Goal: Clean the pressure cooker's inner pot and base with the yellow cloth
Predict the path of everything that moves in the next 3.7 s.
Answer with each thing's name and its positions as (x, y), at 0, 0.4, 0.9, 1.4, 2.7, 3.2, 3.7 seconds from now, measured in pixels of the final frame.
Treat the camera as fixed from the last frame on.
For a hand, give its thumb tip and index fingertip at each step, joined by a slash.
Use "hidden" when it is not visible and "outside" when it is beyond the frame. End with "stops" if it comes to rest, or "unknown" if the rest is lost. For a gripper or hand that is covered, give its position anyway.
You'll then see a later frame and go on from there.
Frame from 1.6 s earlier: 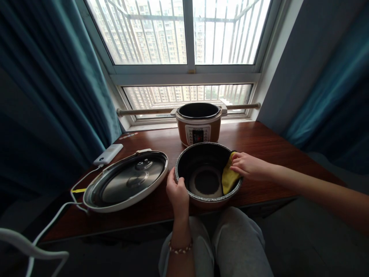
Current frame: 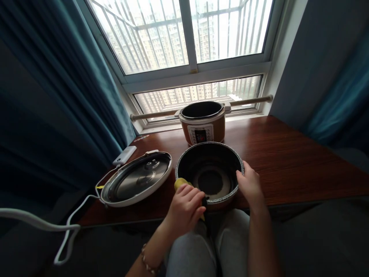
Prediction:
pressure cooker inner pot: (210, 175) (212, 176) (214, 176) (222, 174) (222, 175) (222, 175) (219, 173)
yellow cloth: (186, 191) (185, 171) (193, 162) (210, 156) hidden hidden (207, 200)
left hand: (205, 206)/(206, 199) (187, 176)/(186, 178) (183, 169)/(194, 163) (202, 154)/(211, 155) unknown
right hand: (239, 170)/(235, 163) (238, 170)/(234, 162) (241, 172)/(237, 163) (249, 170)/(245, 161) (251, 170)/(249, 159) stops

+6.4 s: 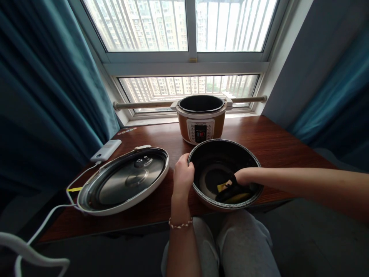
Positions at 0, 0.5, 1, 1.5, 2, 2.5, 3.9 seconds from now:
yellow cloth: (232, 191) (226, 178) (222, 168) (227, 168) (234, 170) (219, 164) (207, 162)
left hand: (190, 162)/(194, 155) (190, 164)/(194, 155) (190, 164)/(194, 155) (193, 162)/(191, 154) (230, 170)/(238, 169) (214, 176)/(224, 172) (205, 182)/(209, 180)

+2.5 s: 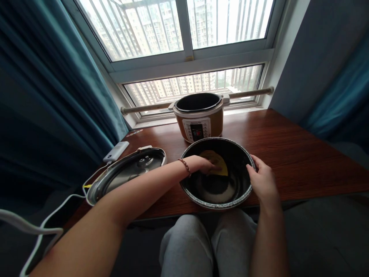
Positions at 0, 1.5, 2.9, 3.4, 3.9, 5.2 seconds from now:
yellow cloth: (214, 163) (202, 161) (212, 188) (215, 190) (219, 191) (226, 190)
left hand: (209, 175)/(221, 171) (200, 181)/(205, 179) (205, 200)/(212, 211) unknown
right hand: (248, 164)/(248, 154) (250, 165)/(249, 155) (251, 166)/(249, 155) (251, 166)/(249, 155) (250, 165)/(248, 155) (236, 195)/(231, 193)

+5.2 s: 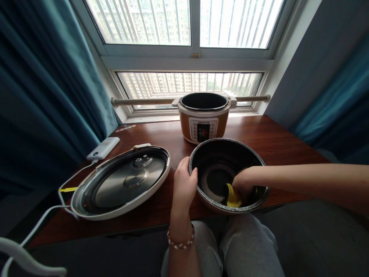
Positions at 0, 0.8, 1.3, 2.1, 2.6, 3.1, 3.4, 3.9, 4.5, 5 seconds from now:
pressure cooker inner pot: (227, 176) (227, 176) (227, 175) (228, 175) (230, 175) (228, 174) (229, 175) (227, 176) (240, 183) (229, 177)
yellow cloth: (236, 192) (241, 182) (221, 194) (235, 196) (204, 177) (211, 147) (200, 153) (195, 184) (217, 218) (228, 228)
left hand: (195, 167)/(193, 156) (192, 168)/(194, 159) (194, 167)/(195, 158) (253, 183)/(257, 185) (218, 189)/(210, 191) (218, 155)/(218, 152) (213, 166)/(210, 158) (227, 200)/(221, 186) (196, 200)/(196, 185) (196, 169)/(196, 161)
right hand: (248, 198)/(242, 196) (239, 188)/(254, 191) (250, 153)/(245, 149) (264, 168)/(261, 155) (269, 169)/(259, 158) (269, 170)/(258, 160) (268, 169)/(258, 160) (267, 171)/(257, 159) (252, 176)/(243, 162) (239, 218)/(219, 209)

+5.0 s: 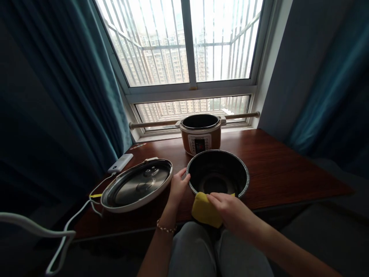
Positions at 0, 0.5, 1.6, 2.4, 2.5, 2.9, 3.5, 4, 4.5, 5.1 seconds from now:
pressure cooker inner pot: (218, 180) (218, 181) (217, 181) (217, 180) (217, 181) (209, 175) (224, 170) (225, 168) (224, 168) (223, 171)
yellow cloth: (208, 209) (234, 161) (255, 176) (261, 170) (262, 171) (258, 173) (250, 174) (249, 169) (245, 169) (226, 161)
left hand: (191, 174)/(192, 168) (189, 173)/(190, 167) (188, 173)/(185, 165) (248, 191)/(241, 190) (247, 188)/(243, 191) (233, 176)/(234, 183) (210, 167)/(214, 176) (209, 172)/(211, 179) (206, 174)/(208, 180) (205, 177)/(208, 182)
right hand: (220, 206)/(205, 201) (240, 164)/(234, 169) (262, 168)/(259, 169) (274, 169)/(270, 167) (275, 169)/(271, 168) (269, 171)/(266, 170) (254, 165)/(246, 166) (251, 165)/(245, 162) (247, 165)/(243, 161) (218, 168)/(215, 161)

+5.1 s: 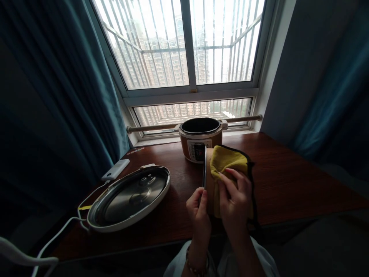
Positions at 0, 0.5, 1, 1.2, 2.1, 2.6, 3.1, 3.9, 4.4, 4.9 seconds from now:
pressure cooker inner pot: (226, 183) (225, 182) (228, 186) (228, 191) (230, 191) (228, 192) stops
yellow cloth: (230, 175) (239, 168) (230, 177) (244, 177) (233, 180) (250, 181) (237, 179) (246, 180) (249, 184) (250, 185)
left hand: (206, 191)/(209, 197) (207, 198)/(211, 199) (208, 219)/(215, 216) (212, 234)/(215, 224) (215, 216)/(220, 202) (215, 236)/(220, 223) (215, 228)/(220, 210) (217, 235)/(220, 215) (212, 239)/(217, 224) (212, 236)/(215, 219)
right hand: (221, 183)/(217, 173) (236, 157)/(234, 152) (220, 175)/(216, 165) (245, 169)/(242, 161) (221, 178)/(214, 170) (256, 170)/(250, 165) (228, 179)/(220, 170) (246, 174)/(242, 165) (252, 175)/(247, 167) (253, 178)/(248, 169)

